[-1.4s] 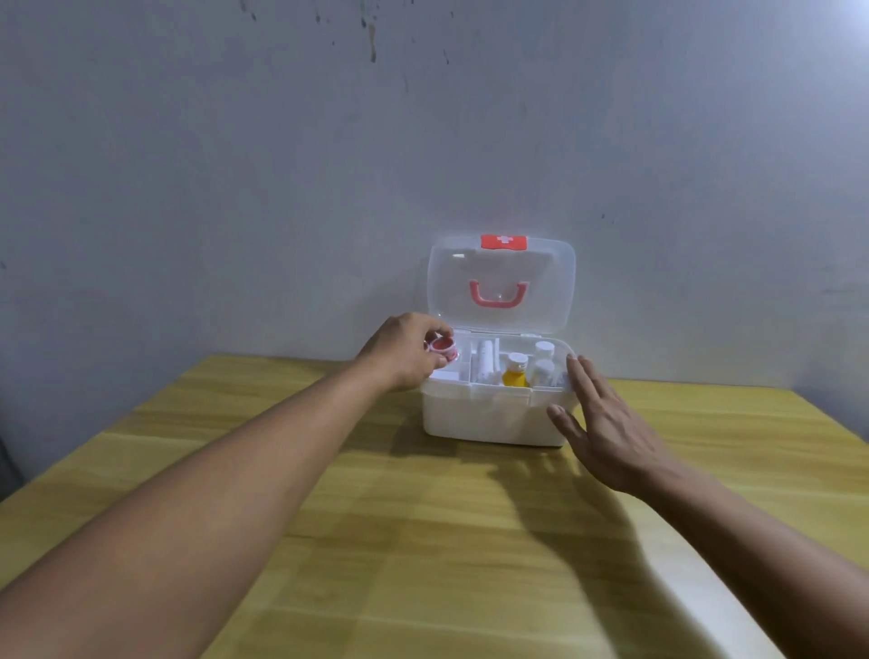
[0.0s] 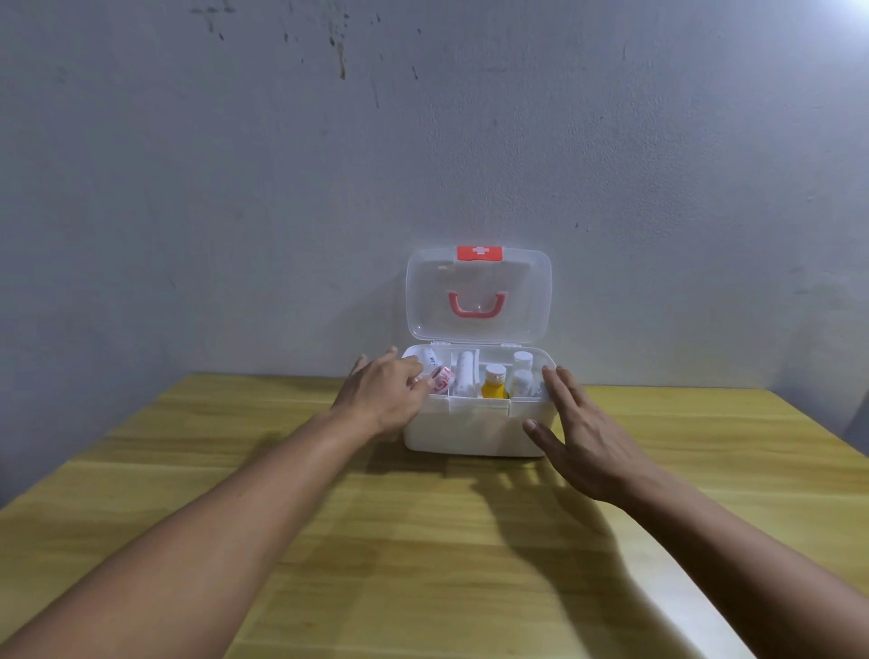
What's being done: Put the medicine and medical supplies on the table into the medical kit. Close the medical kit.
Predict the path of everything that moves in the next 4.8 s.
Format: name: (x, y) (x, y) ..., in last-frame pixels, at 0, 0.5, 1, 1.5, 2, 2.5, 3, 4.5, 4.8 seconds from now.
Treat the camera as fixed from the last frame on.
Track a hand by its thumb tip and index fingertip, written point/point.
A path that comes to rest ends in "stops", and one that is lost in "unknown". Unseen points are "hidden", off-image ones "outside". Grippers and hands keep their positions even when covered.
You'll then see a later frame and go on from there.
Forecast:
red and white medical tape roll: (441, 379) (440, 380) (445, 380) (440, 383) (437, 382) (433, 383) (429, 381) (424, 391) (424, 391)
left hand: (423, 376)/(409, 393) (413, 378)/(415, 395) (449, 371)/(450, 370) (440, 378)/(441, 372) (437, 369)/(441, 378) (436, 374)/(440, 373) (439, 382)/(433, 364) (446, 367)/(412, 338) (443, 388)/(424, 358)
right hand: (527, 418)/(545, 362) (541, 394)/(559, 369) (542, 392)/(558, 368) (543, 392)/(557, 370) (543, 392)/(557, 369) (543, 394)/(558, 369) (542, 394)/(556, 370) (491, 259)/(494, 246) (494, 267)/(493, 255)

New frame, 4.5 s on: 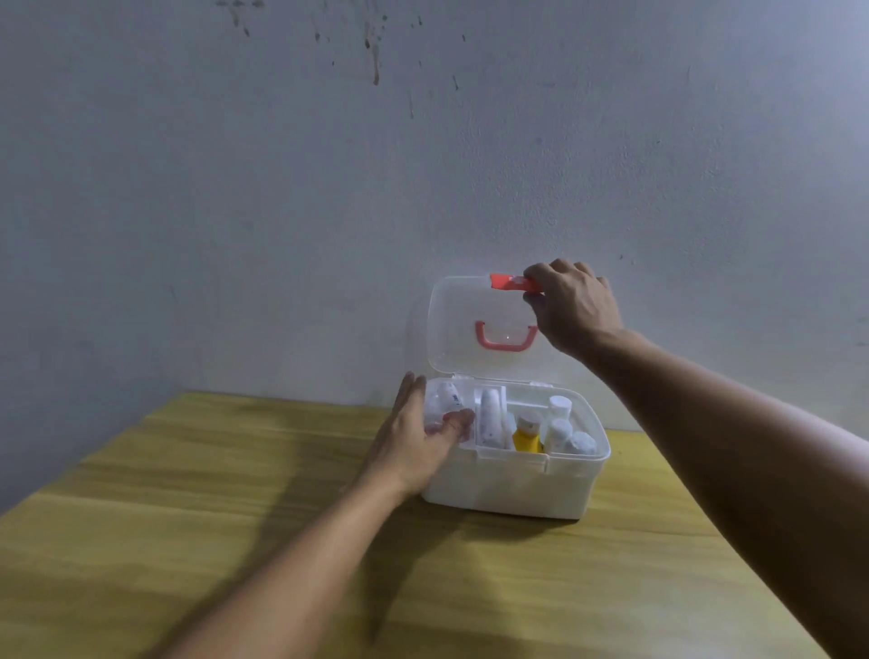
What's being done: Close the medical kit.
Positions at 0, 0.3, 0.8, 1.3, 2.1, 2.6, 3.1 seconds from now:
clear medical kit lid with red handle and latch: (505, 327) (505, 335) (508, 380) (513, 409) (513, 409) (529, 409) (580, 400)
left hand: (475, 412)/(434, 372) (473, 440)/(449, 399) (480, 443)/(428, 383) (487, 446)/(452, 374) (488, 472)/(454, 387) (502, 471)/(466, 387) (555, 445)/(522, 370)
right hand: (527, 289)/(530, 274) (534, 301)/(532, 286) (536, 392)/(531, 382) (534, 458)/(544, 386) (534, 477)/(549, 410) (546, 472)/(559, 406) (602, 451)/(614, 394)

